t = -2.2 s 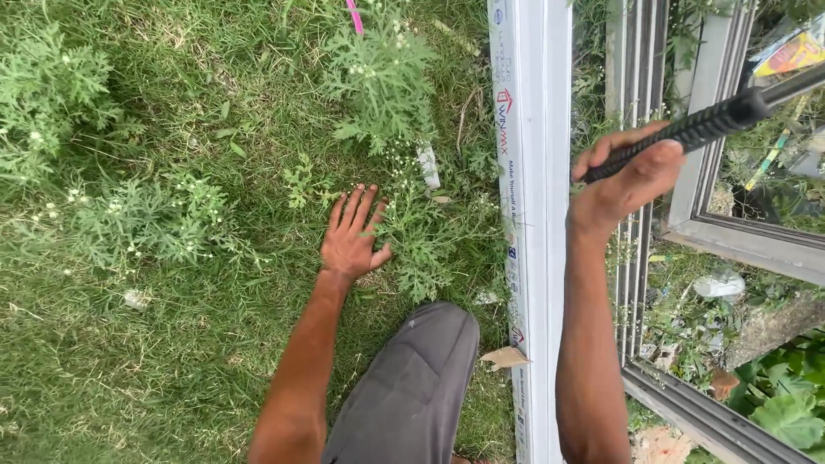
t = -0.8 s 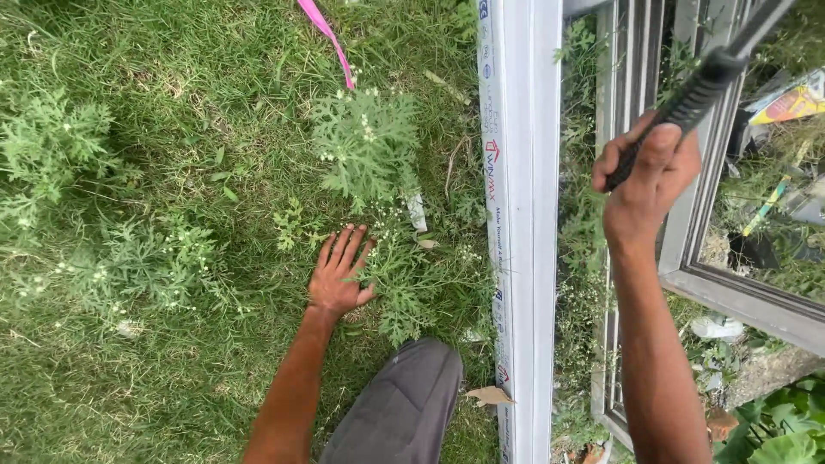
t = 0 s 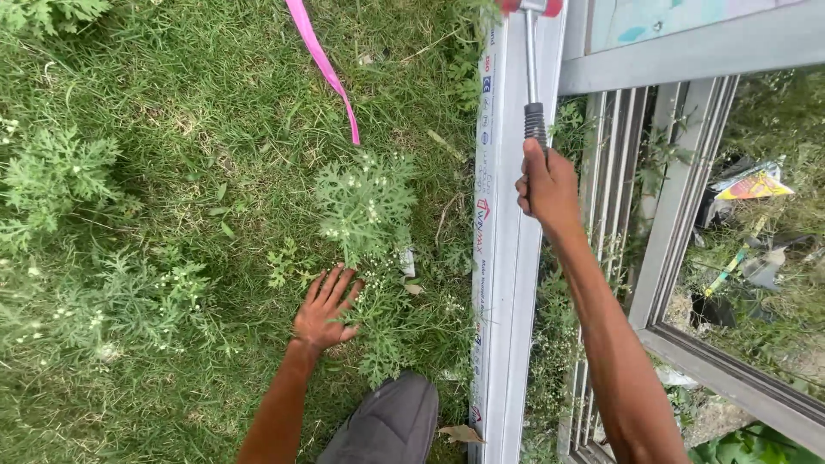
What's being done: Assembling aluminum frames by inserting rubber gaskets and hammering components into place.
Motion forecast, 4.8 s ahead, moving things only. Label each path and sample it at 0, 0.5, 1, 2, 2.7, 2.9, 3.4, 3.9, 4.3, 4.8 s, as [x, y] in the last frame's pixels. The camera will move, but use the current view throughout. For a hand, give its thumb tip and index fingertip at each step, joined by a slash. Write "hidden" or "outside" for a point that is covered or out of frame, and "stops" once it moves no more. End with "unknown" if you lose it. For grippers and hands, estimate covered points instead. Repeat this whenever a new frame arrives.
red-faced mallet with black grip: [534, 101] [533, 45] outside [576, 22] [521, 159] [538, 174] [539, 166] [519, 157] [522, 162] [521, 148]
left hand: [362, 327]/[358, 280] [364, 328]/[361, 279] [364, 328]/[361, 278] [354, 328]/[353, 280] [357, 318]/[355, 275] [366, 330]/[353, 306] [322, 204]/[281, 182] outside outside outside
right hand: [542, 129]/[534, 161] [550, 71]/[539, 111] [528, 12]/[530, 56] [569, 57]/[559, 103] [493, 201]/[491, 225] [510, 224]/[542, 227] [525, 216]/[546, 214] [517, 193]/[535, 192] stops

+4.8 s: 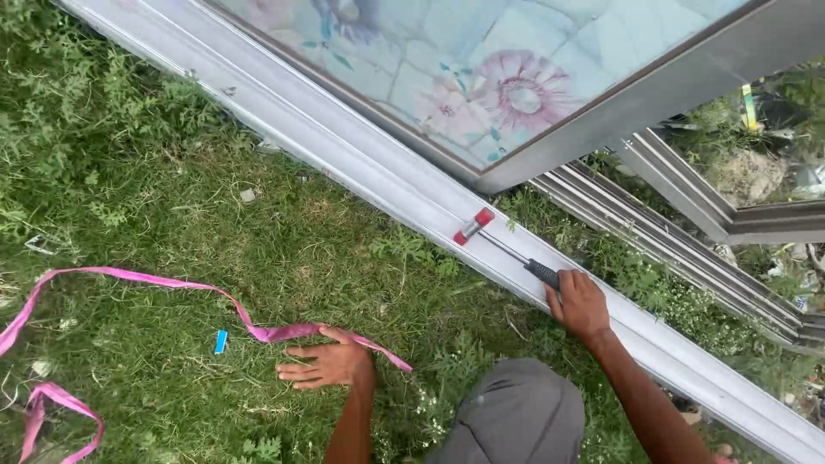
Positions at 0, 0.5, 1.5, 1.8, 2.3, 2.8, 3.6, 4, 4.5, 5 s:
red-faced mallet with black grip: [522, 259] [508, 272] [480, 234] [489, 237] [406, 216] [361, 195] [342, 113] [257, 65] [251, 13] outside
left hand: [319, 326]/[285, 347] [319, 330]/[280, 349] [162, 292]/[116, 301] [160, 287]/[119, 297] [161, 291]/[115, 302] [160, 289]/[113, 300] stops
right hand: [548, 286]/[562, 275] [510, 308]/[524, 300] [477, 268]/[469, 281] [461, 268]/[458, 266] [401, 245]/[408, 256] [375, 219]/[389, 229] [300, 156]/[323, 149] [248, 124]/[276, 136] [241, 78]/[268, 100] [214, 39]/[243, 60]

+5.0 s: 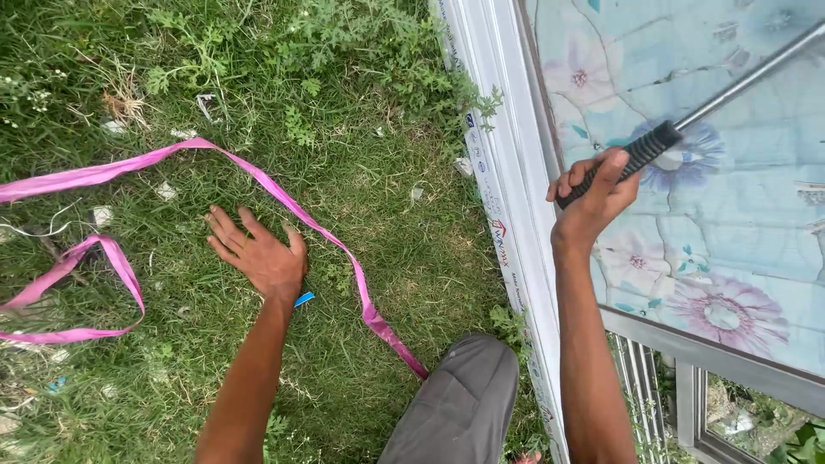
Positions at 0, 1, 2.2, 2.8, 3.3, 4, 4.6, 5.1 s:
red-faced mallet with black grip: [678, 126] outside outside outside [569, 215] [648, 458] [603, 362] [556, 283]
right hand: [624, 157]/[601, 166] [573, 47]/[553, 70] outside outside [546, 251]/[554, 250] [619, 461]/[597, 439] [594, 379]/[573, 365] [564, 308]/[551, 310]

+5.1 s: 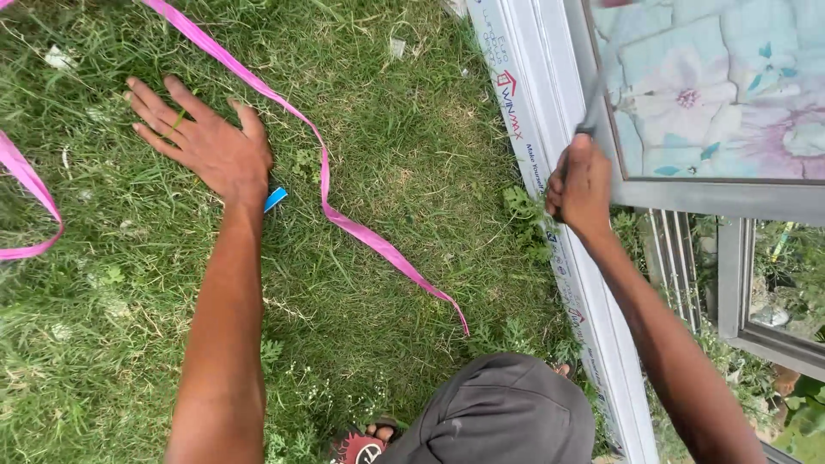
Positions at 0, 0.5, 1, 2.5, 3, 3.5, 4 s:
red-faced mallet with black grip: [589, 121] [550, 126] [566, 170] [565, 131] [558, 90] [574, 33] [577, 31]
right hand: [604, 146]/[584, 167] [574, 136]/[564, 172] [603, 176]/[588, 207] [572, 149]/[572, 186] [567, 112]/[565, 154] [587, 52]/[577, 102] [588, 48]/[572, 96]

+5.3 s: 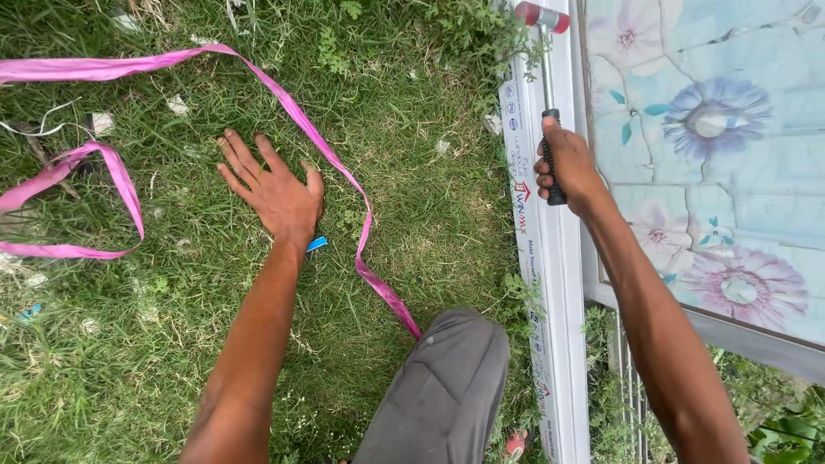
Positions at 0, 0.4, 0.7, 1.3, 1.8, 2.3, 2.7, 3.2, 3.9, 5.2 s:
red-faced mallet with black grip: [549, 104] [685, 21] outside outside outside outside outside outside outside outside
right hand: [569, 107]/[561, 142] [671, 43]/[636, 59] outside/[648, 21] outside outside outside outside outside outside outside

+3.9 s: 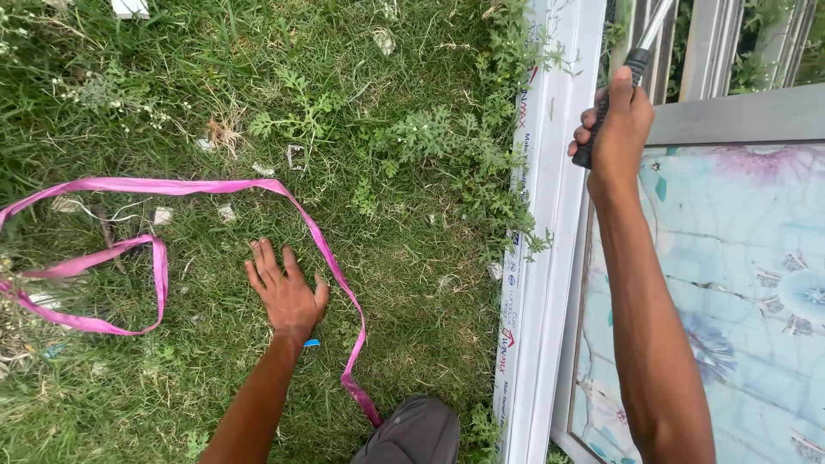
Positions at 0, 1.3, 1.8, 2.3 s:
red-faced mallet with black grip: [642, 48] outside hidden hidden
left hand: [316, 274]/[283, 244] [315, 272]/[275, 248] [384, 434]/[385, 402] outside/[410, 448]
right hand: [621, 72]/[598, 101] outside unknown

